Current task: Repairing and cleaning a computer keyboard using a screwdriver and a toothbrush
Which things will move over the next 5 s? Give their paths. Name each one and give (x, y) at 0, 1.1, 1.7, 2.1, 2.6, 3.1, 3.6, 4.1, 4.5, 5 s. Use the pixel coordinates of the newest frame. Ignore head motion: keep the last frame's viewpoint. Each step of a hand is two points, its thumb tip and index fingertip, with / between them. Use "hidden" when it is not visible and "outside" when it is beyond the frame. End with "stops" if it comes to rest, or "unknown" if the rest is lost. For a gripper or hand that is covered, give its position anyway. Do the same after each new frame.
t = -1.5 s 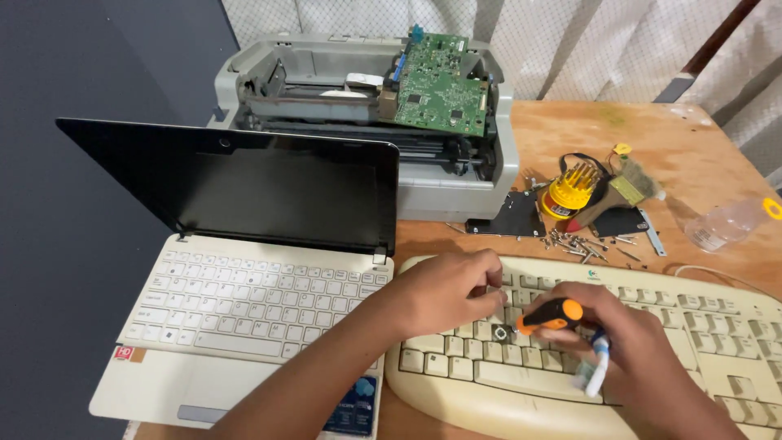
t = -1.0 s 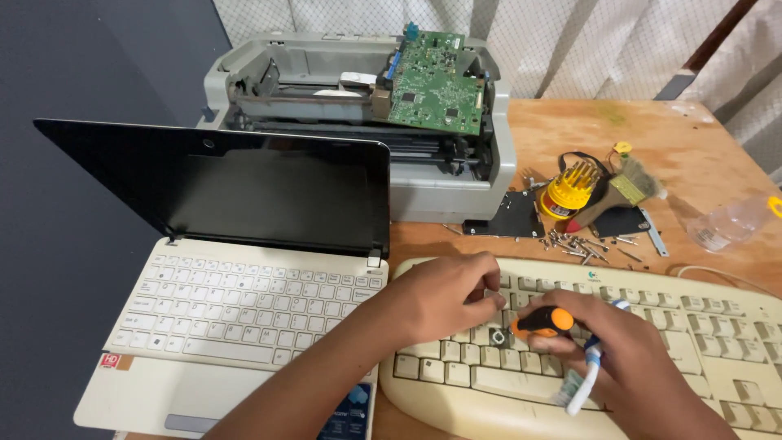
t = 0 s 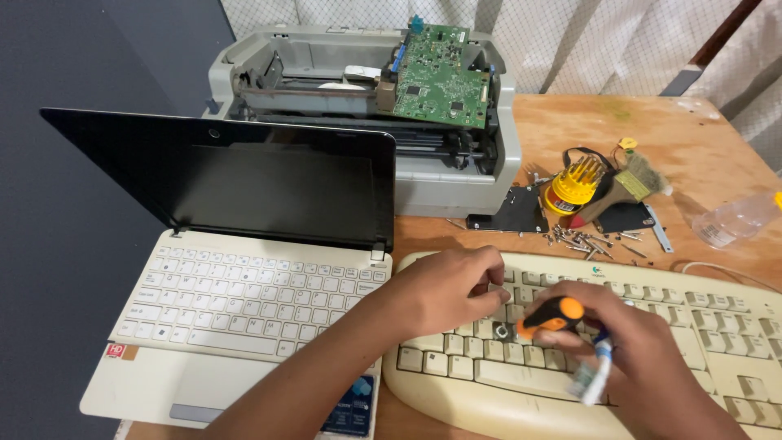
orange and black screwdriver: (549, 317) (551, 346) (629, 300) (616, 301) stops
white and blue toothbrush: (604, 353) (617, 374) (663, 311) (629, 294) (623, 291) (633, 293) (624, 289) (625, 290) (639, 277) (618, 287)
beige keycap: (496, 288) (498, 290) (530, 258) (534, 262) (531, 262) (536, 269) (527, 254) (531, 257) (535, 256) (525, 242)
left hand: (502, 296)/(492, 286) (503, 295)/(493, 288) (529, 270)/(526, 247) (530, 272)/(539, 249) (529, 270)/(537, 247) (533, 276)/(539, 254) (525, 264)/(535, 237) (531, 278)/(538, 231) (536, 273)/(543, 227) (519, 259)/(524, 241)
right hand: (542, 345)/(541, 304) (540, 370)/(545, 330) (622, 322)/(607, 283) (614, 294)/(612, 287) (597, 295)/(603, 275) (600, 302)/(603, 278) (597, 294)/(601, 274) (594, 294)/(601, 273) (610, 278)/(615, 260) (589, 291)/(598, 272)

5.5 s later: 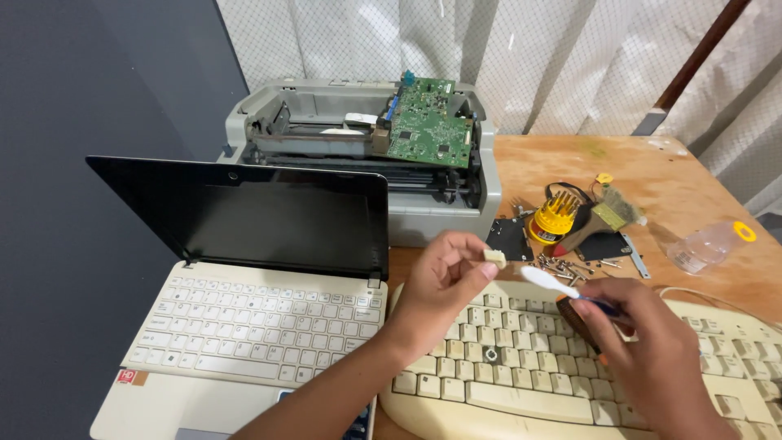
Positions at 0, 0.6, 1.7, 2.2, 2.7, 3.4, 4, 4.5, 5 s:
white and blue toothbrush: (604, 306) (599, 307) (584, 336) (547, 348) (546, 348) (541, 350) (540, 352) (542, 363) (553, 375)
beige keycap: (495, 259) (503, 264) (522, 321) hidden hidden hidden hidden (490, 351) (491, 352)
left hand: (492, 271)/(488, 254) (494, 275)/(506, 257) (517, 339)/(518, 319) (477, 296)/(485, 286) (478, 296)/(482, 291) (479, 297)/(481, 294) (479, 296)/(481, 295) (482, 348)/(496, 300) (484, 351)/(493, 287)
right hand: (585, 311)/(588, 290) (576, 311)/(583, 294) (544, 351)/(540, 323) (500, 362)/(494, 349) (497, 360)/(497, 353) (497, 359)/(493, 350) (497, 360)/(491, 352) (502, 367)/(497, 357) (504, 380)/(498, 364)

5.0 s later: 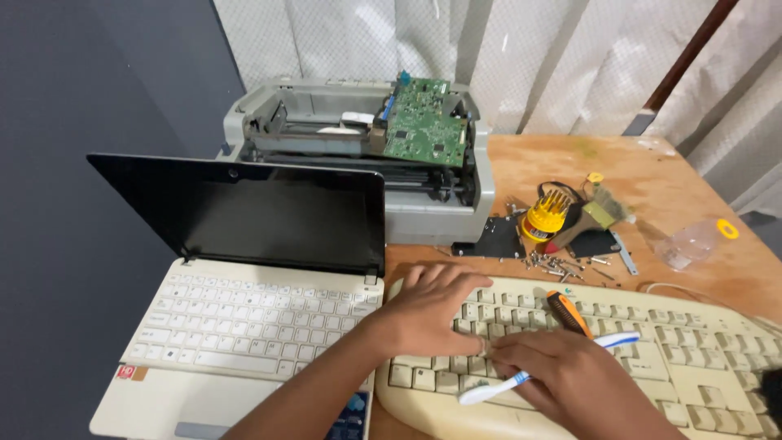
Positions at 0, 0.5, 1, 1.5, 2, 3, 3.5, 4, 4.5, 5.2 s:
orange and black screwdriver: (571, 317) (571, 317) (573, 320) (524, 317) (489, 326) (539, 358) (529, 354) (529, 350) (534, 366) (536, 365)
white and blue toothbrush: (547, 369) (531, 364) (636, 315) (580, 317) (534, 320) (561, 340) (562, 346) (564, 330) (558, 351) (567, 348)
left hand: (480, 347)/(489, 284) (481, 348)/(484, 277) (475, 359)/(485, 273) (471, 352)/(488, 273) (479, 345)/(495, 272) (469, 353)/(478, 345) (468, 351)/(476, 347) (467, 353)/(475, 338) (470, 352)/(474, 346) (471, 353)/(475, 347)
right hand: (500, 375)/(494, 359) (494, 364)/(495, 361) (568, 330)/(574, 297) (533, 332)/(537, 295) (496, 345)/(472, 328) (515, 368)/(504, 346) (524, 367)/(512, 347) (517, 361)/(514, 349) (517, 374)/(514, 356) (522, 369)/(517, 353)

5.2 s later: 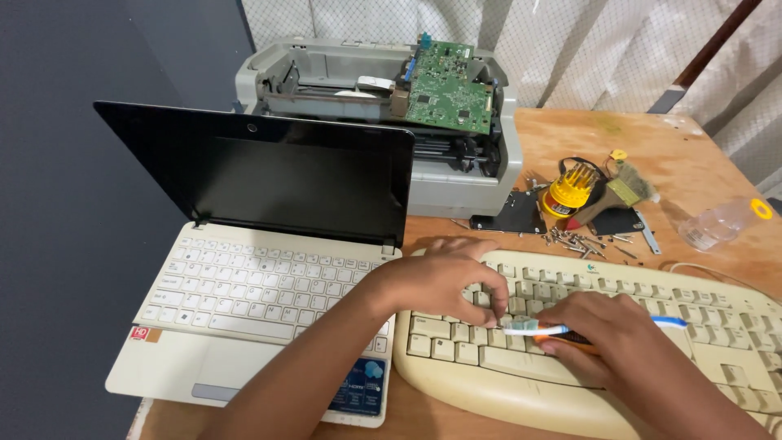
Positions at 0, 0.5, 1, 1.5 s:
orange and black screwdriver: (565, 341) (549, 340) (573, 339) (600, 312)
white and blue toothbrush: (591, 326) (588, 344) (601, 336) (628, 307)
right hand: (543, 346)/(537, 330) (546, 358)/(540, 335) (558, 348)/(554, 327) (577, 316)/(578, 288)

